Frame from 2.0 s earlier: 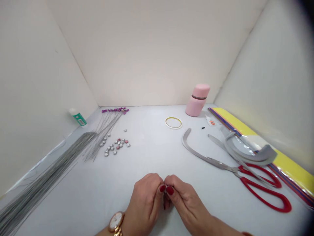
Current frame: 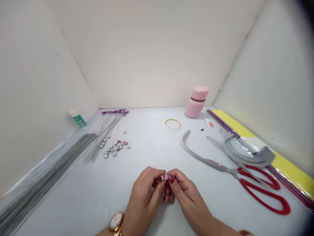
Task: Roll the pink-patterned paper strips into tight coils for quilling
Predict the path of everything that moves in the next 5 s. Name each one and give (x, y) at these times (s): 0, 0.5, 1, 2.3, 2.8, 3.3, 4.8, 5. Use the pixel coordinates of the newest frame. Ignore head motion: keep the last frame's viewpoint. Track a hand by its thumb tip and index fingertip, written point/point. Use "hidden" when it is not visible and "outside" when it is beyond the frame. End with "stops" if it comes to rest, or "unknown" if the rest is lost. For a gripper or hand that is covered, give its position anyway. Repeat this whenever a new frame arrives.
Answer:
bundle of pink-patterned paper strips: (196, 155) (196, 155) (196, 155) (157, 176) (159, 186) (163, 192) (164, 191) (166, 194)
left hand: (163, 182)/(168, 180) (152, 170)/(153, 162) (150, 189)/(161, 189) (159, 176)/(163, 176) (158, 172)/(160, 172) (163, 179)/(162, 185) (161, 179)/(159, 185) (161, 175)/(161, 183)
right hand: (169, 177)/(165, 186) (169, 171)/(166, 182) (167, 178)/(166, 185) (167, 184)/(164, 181) (164, 187)/(159, 192) (158, 192)/(166, 195) (157, 186)/(163, 190) (159, 183)/(164, 187)

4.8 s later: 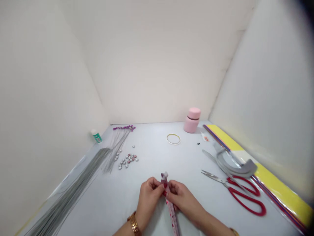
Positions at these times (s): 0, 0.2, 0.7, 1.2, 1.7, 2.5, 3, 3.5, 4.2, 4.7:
bundle of pink-patterned paper strips: (167, 195) (169, 197) (183, 174) (197, 164) (197, 151) stops
single pink-patterned paper strip: hidden hidden (164, 178) (151, 175) (148, 179) (158, 180) (160, 180) (156, 186) (172, 180) (176, 173)
left hand: (165, 186)/(164, 191) (165, 183)/(165, 189) (159, 180)/(160, 185) (140, 171)/(140, 171) (150, 170)/(151, 174) (160, 179)/(158, 189) (162, 179)/(159, 190) (150, 190)/(150, 200) (171, 183)/(167, 177) (175, 176)/(179, 179)
right hand: (162, 191)/(167, 194) (164, 188)/(167, 193) (181, 167)/(184, 173) (202, 159)/(201, 162) (203, 158)/(206, 155) (179, 163)/(176, 161) (176, 176)/(171, 166) (179, 172)/(173, 173) (182, 176)/(174, 175) (178, 170)/(175, 173)

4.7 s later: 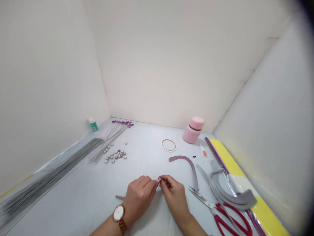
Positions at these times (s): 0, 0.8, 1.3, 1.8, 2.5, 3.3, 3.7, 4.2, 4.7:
single pink-patterned paper strip: (158, 182) (153, 185) (152, 181) (155, 186) (154, 187) (153, 194) (153, 190) (155, 193) (166, 184)
left hand: (156, 185)/(159, 189) (159, 189)/(162, 186) (152, 174)/(154, 179) (146, 171)/(147, 176) (143, 169)/(145, 172) (150, 177)/(152, 179) (150, 180)/(154, 180) (152, 183)/(157, 188) (153, 192)/(157, 198)
right hand: (161, 179)/(158, 182) (160, 179)/(163, 181) (153, 185)/(152, 184) (158, 186)/(157, 180) (157, 186)/(152, 186) (153, 184)/(155, 193) (150, 186)/(155, 197) (153, 182)/(153, 181) (179, 168)/(178, 169)

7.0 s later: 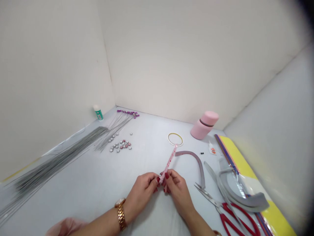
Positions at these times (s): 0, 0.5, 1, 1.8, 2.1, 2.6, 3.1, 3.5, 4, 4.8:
single pink-patterned paper strip: (167, 167) (167, 168) (168, 168) (168, 167) (167, 167) (171, 164) (167, 168) (168, 167) (167, 167) (158, 164)
left hand: (159, 178)/(161, 189) (157, 179)/(160, 185) (157, 180)/(162, 185) (157, 180)/(162, 182) (158, 182)/(162, 184) (163, 183)/(164, 188) (159, 184)/(166, 186) (160, 185)/(163, 185) (160, 185)/(165, 187) (159, 179)/(161, 180)
right hand: (166, 174)/(163, 179) (163, 175)/(165, 184) (165, 174)/(165, 186) (166, 173)/(166, 184) (164, 174)/(164, 185) (165, 173)/(166, 184) (165, 172)/(167, 183) (165, 175)/(167, 187) (165, 174)/(167, 185) (162, 178)/(160, 185)

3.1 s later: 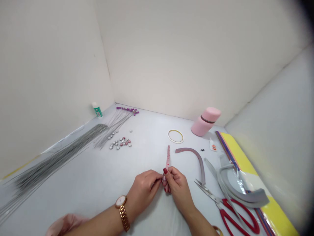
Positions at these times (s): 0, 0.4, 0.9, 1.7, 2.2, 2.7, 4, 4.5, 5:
single pink-patterned paper strip: (167, 165) (168, 164) (167, 164) (158, 161) (158, 160) (162, 162) (158, 161) (162, 161) (167, 161)
left hand: (159, 181)/(166, 183) (160, 182)/(164, 182) (160, 182)/(165, 184) (159, 176)/(161, 177) (161, 177)/(162, 178) (159, 177)/(161, 180) (159, 171)/(158, 178) (160, 177)/(160, 182) (164, 176)/(162, 171)
right hand: (165, 169)/(167, 180) (165, 172)/(167, 184) (166, 171)/(167, 181) (162, 175)/(160, 182) (163, 172)/(163, 178) (162, 172)/(164, 177) (161, 173)/(160, 179) (162, 172)/(162, 178) (164, 171)/(165, 177)

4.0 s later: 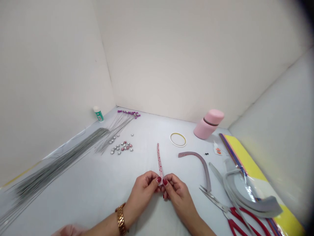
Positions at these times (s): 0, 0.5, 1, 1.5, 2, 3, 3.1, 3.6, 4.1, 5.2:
single pink-patterned paper strip: (160, 167) (165, 167) (170, 167) (170, 167) (170, 168) (163, 166) (161, 166) (132, 168) (127, 183) (153, 213)
left hand: (162, 178)/(161, 185) (163, 185)/(163, 190) (167, 184)/(165, 178) (162, 186)/(165, 191) (163, 183)/(164, 187) (165, 182)/(164, 188) (164, 182)/(164, 188) (158, 182)/(162, 185) (162, 183)/(161, 189) (166, 183)/(166, 187)

